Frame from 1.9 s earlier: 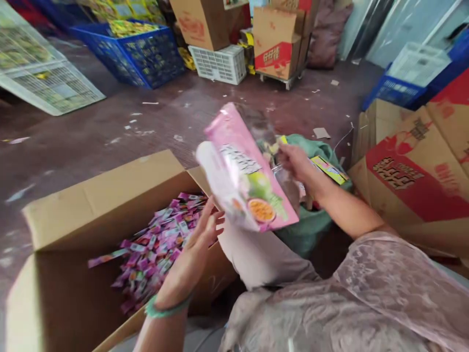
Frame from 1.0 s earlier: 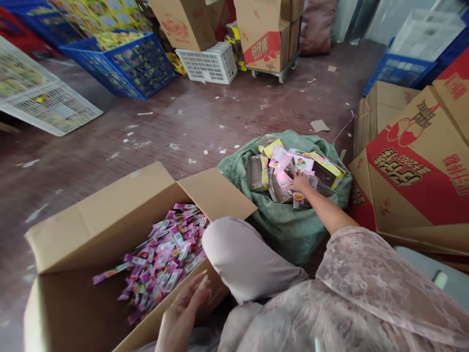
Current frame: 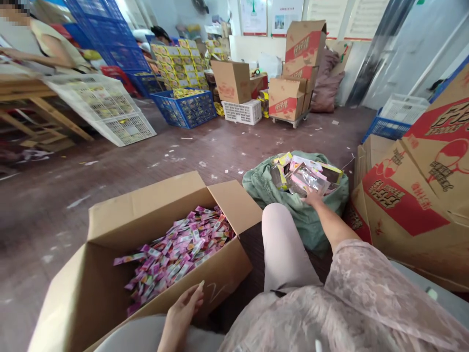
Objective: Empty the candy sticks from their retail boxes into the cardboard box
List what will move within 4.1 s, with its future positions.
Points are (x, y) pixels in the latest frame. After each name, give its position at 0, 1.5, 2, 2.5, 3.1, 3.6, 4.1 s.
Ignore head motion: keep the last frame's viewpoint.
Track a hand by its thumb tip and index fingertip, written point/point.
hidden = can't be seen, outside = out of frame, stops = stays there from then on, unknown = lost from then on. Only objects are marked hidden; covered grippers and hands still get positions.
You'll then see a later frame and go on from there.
pink passion fruit candy box: (308, 179) (300, 186) (294, 183) (291, 182) hidden hidden (259, 192)
green and pink candy box: hidden hidden hidden hidden outside outside (128, 281)
right hand: (301, 198)/(307, 185) (284, 198)/(291, 183) (284, 197)/(281, 192) (292, 183)/(299, 178) (173, 211)/(178, 196) (182, 228)/(188, 225) (151, 274)/(131, 286)

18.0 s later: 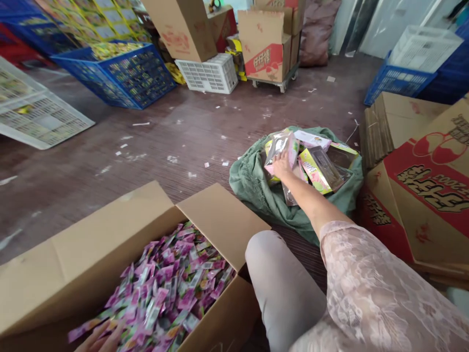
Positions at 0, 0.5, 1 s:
right hand: (275, 166)/(276, 156) (263, 163)/(268, 149) (132, 265)/(145, 218)

